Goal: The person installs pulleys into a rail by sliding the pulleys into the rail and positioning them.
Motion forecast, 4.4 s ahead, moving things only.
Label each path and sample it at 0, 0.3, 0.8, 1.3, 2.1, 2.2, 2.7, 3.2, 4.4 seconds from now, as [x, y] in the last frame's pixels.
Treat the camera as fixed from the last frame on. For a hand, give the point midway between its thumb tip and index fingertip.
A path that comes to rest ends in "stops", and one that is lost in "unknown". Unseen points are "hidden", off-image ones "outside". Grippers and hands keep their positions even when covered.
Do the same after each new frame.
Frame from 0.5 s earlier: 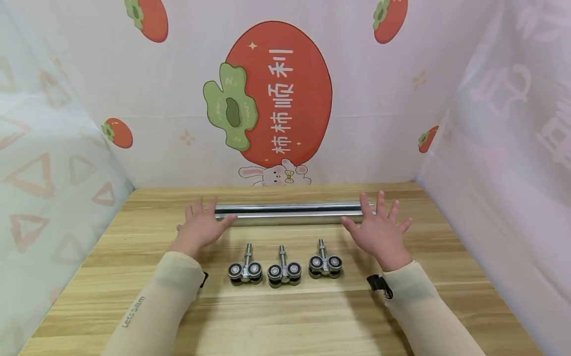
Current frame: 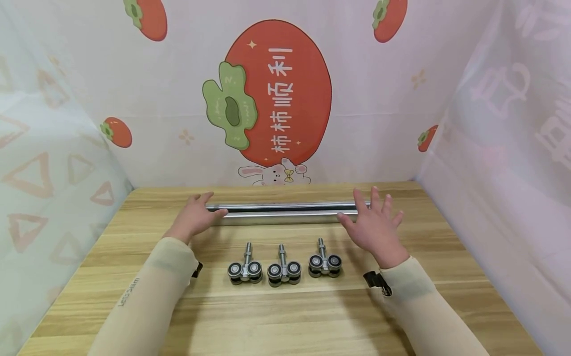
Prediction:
metal four-wheel pulley with bolt: [324, 262] [324, 262] [324, 262] [324, 262] [324, 261] [324, 262] [324, 261] [327, 256] [330, 239]
right hand: [344, 202] [339, 203] [330, 215] [320, 235] [316, 248] [315, 246] [315, 248] [318, 241] [326, 221]

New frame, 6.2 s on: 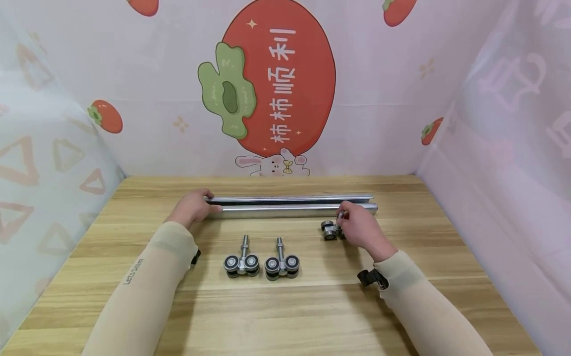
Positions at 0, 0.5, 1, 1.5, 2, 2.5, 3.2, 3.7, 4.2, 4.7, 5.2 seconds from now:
metal four-wheel pulley with bolt: [336, 228] [356, 226] [374, 224] [395, 219] [409, 210] [401, 207] [389, 205] [386, 204] [381, 203] [371, 200] [353, 199]
right hand: [333, 219] [357, 216] [376, 214] [399, 209] [413, 200] [404, 195] [392, 193] [389, 193] [382, 193] [370, 193] [350, 194]

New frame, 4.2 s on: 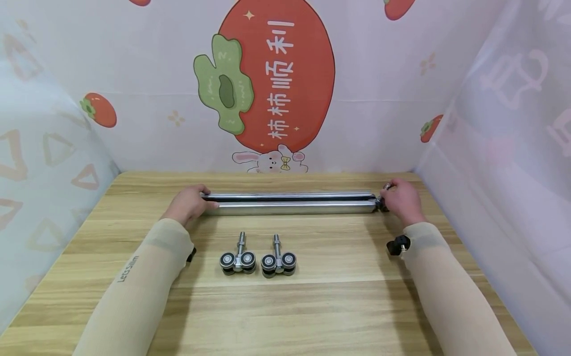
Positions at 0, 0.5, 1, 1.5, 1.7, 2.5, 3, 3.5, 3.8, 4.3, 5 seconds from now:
metal four-wheel pulley with bolt: [379, 201] [369, 198] [351, 197] [319, 196] [308, 196] [273, 195] [243, 193] [218, 192] [211, 193] [204, 193] [206, 195]
right hand: [381, 191] [368, 191] [348, 191] [315, 192] [304, 192] [267, 194] [238, 194] [213, 194] [206, 195] [198, 194] [218, 183]

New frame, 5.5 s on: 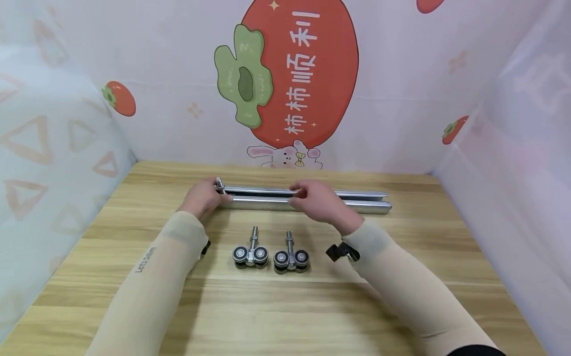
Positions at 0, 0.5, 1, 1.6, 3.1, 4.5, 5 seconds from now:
metal four-wheel pulley with bolt: [291, 257] [291, 257] [291, 257] [289, 259] [300, 242] stops
right hand: [283, 196] [292, 221] [286, 232] [282, 237] [291, 216] [294, 226] [296, 227]

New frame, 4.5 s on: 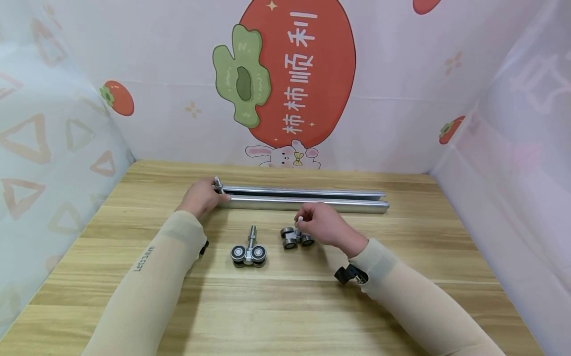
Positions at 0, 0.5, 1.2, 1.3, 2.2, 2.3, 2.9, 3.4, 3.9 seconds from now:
metal four-wheel pulley with bolt: [297, 235] [298, 236] [311, 235] [314, 234] [340, 232] [344, 232] [371, 231] [390, 229] [417, 228]
right hand: [292, 225] [294, 226] [307, 225] [310, 225] [340, 223] [343, 222] [372, 222] [392, 219] [422, 216]

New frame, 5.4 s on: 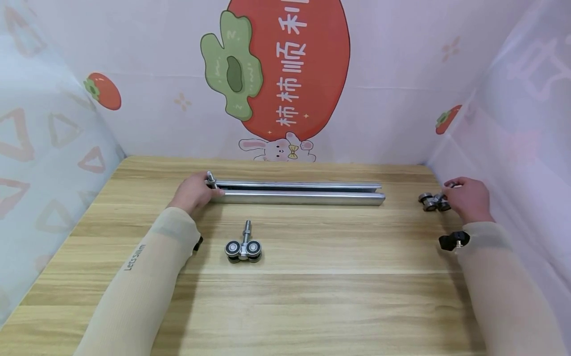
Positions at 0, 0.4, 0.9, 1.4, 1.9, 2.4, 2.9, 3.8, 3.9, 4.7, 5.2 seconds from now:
metal four-wheel pulley with bolt: [435, 201] [428, 200] [424, 199] [408, 197] [394, 196] [390, 194] [379, 192] [364, 189] [362, 188] [338, 187] [316, 186]
right hand: [442, 187] [435, 187] [432, 185] [412, 183] [398, 181] [394, 181] [380, 182] [362, 182] [361, 182] [335, 181] [311, 181]

